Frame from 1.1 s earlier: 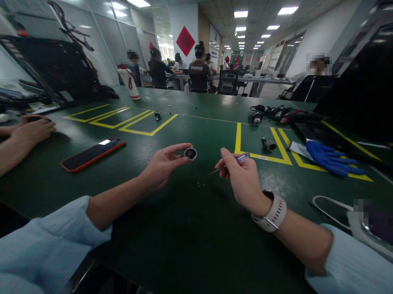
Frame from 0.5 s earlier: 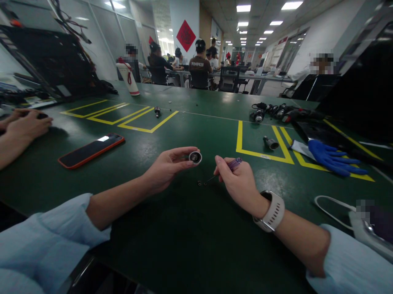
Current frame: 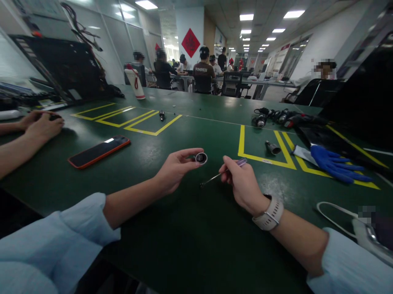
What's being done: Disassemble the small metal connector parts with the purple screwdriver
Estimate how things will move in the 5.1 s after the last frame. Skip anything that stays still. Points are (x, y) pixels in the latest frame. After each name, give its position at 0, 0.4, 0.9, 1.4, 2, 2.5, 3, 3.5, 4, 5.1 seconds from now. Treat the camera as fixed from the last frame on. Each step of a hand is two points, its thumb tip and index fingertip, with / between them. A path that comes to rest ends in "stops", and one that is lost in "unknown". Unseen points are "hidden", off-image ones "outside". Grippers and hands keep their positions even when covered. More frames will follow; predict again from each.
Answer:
purple screwdriver: (228, 170) (236, 169) (232, 175) (229, 172) (224, 177) (218, 184) (218, 185) (218, 187) (214, 193) (215, 193)
left hand: (204, 165)/(204, 151) (206, 165)/(205, 152) (207, 163)/(205, 152) (207, 166)/(206, 152) (206, 168)/(205, 153) (204, 163)/(203, 152) (204, 162)/(201, 154) (205, 165)/(203, 156) (205, 165)/(203, 156) (205, 167)/(204, 159)
right hand: (224, 155)/(221, 170) (224, 163)/(218, 170) (218, 168)/(214, 175) (219, 168)/(217, 172) (216, 173)/(213, 177) (211, 182)/(205, 180) (210, 183)/(206, 183) (210, 183)/(207, 185) (209, 189)/(206, 192) (209, 190)/(207, 194)

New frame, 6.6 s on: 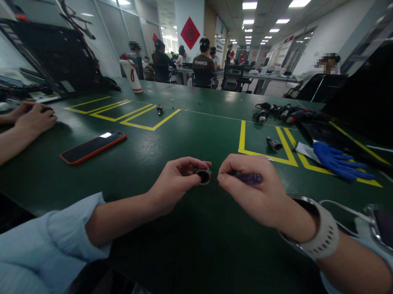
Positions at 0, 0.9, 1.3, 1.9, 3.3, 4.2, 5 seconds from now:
purple screwdriver: (239, 177) (239, 180) (233, 172) (226, 176) (220, 203) (219, 205) (220, 200)
small metal connector: (202, 175) (201, 173) (192, 161) (193, 162) (194, 167) stops
left hand: (207, 180)/(209, 169) (206, 177)/(207, 167) (195, 162)/(199, 153) (195, 163)/(199, 154) (202, 167)/(203, 160) stops
right hand: (222, 175)/(225, 189) (221, 177)/(223, 189) (223, 171)/(224, 180) (217, 177)/(218, 186) (211, 194)/(207, 202) (208, 196)/(207, 202) (208, 191)/(206, 197)

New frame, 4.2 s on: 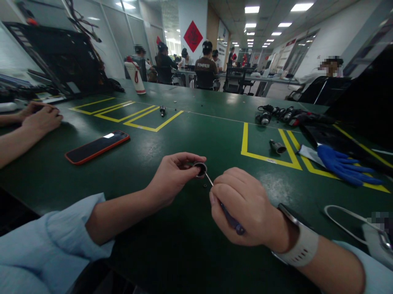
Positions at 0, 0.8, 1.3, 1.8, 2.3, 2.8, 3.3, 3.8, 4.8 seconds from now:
purple screwdriver: (223, 208) (225, 203) (230, 194) (236, 186) (238, 185) (239, 186) (235, 183) (241, 184) (239, 181)
right hand: (212, 199)/(212, 205) (213, 194)/(211, 200) (218, 189)/(215, 196) (223, 181)/(220, 191) (224, 180)/(221, 190) (226, 180)/(222, 191) (222, 178)/(221, 189) (224, 177)/(221, 189) (224, 175)/(223, 187)

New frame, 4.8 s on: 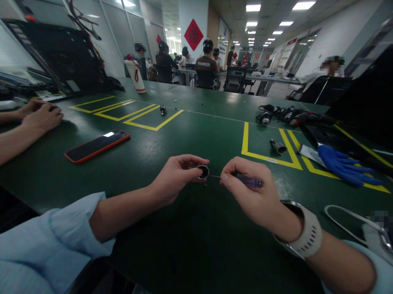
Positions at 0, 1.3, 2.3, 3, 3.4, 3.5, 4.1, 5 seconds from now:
purple screwdriver: (239, 180) (237, 181) (230, 188) (233, 175) (230, 177) (235, 172) (237, 171) (220, 192)
small metal connector: (201, 171) (200, 169) (199, 169) (195, 157) (195, 158) (196, 158) (199, 159) (199, 165)
left hand: (207, 171)/(209, 164) (207, 173)/(206, 161) (203, 168)/(209, 163) (197, 159)/(199, 150) (197, 161)/(199, 151) (197, 162)/(199, 151) (201, 164)/(202, 151) (202, 164)/(203, 158)
right hand: (224, 175)/(224, 185) (223, 176)/(222, 186) (218, 181)/(215, 189) (225, 173)/(224, 181) (223, 177)/(224, 184) (224, 177)/(225, 185) (224, 167)/(221, 172) (211, 188)/(207, 192)

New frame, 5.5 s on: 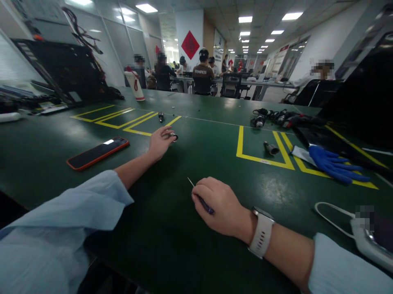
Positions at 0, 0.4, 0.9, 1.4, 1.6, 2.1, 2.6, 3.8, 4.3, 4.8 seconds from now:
purple screwdriver: (202, 199) (198, 202) (188, 207) (166, 257) (170, 256) (152, 277) (229, 198) (236, 171) (248, 166) (225, 185)
small metal connector: (171, 136) (171, 129) (180, 128) stops
small metal connector: (270, 149) (270, 149) (270, 149) hidden hidden hidden hidden (210, 173) (194, 167) (194, 166)
left hand: (177, 139)/(173, 128) (175, 131)/(170, 122) (209, 159)/(197, 167) (289, 157)/(284, 155) (287, 156)/(284, 155) (247, 216)/(240, 203) (212, 227)/(220, 212) (199, 196)/(216, 202) (199, 177)/(203, 162) (200, 174)/(201, 162)
right hand: (195, 199)/(192, 200) (194, 201)/(191, 204) (185, 223)/(174, 219) (166, 277)/(145, 290) (171, 279)/(150, 285) outside (217, 200)/(214, 195) (227, 168)/(224, 163) (241, 154)/(234, 167) (210, 179)/(213, 199)

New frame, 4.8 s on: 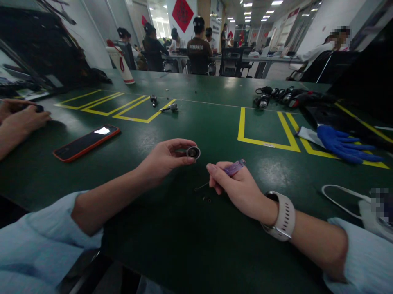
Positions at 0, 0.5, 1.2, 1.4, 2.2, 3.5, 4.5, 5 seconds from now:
purple screwdriver: (225, 172) (226, 170) (217, 180) (214, 180) (223, 170) (215, 190) (231, 175) (229, 175)
small metal connector: (190, 152) (191, 153) (189, 153) (190, 155) (189, 156) (186, 159) (190, 159) (190, 158)
right hand: (207, 166)/(211, 187) (208, 164)/(215, 187) (204, 183)/(204, 184) (202, 183)/(201, 184) (212, 172)/(213, 176) (205, 185)/(200, 189) (222, 178)/(229, 182) (214, 172)/(214, 179)

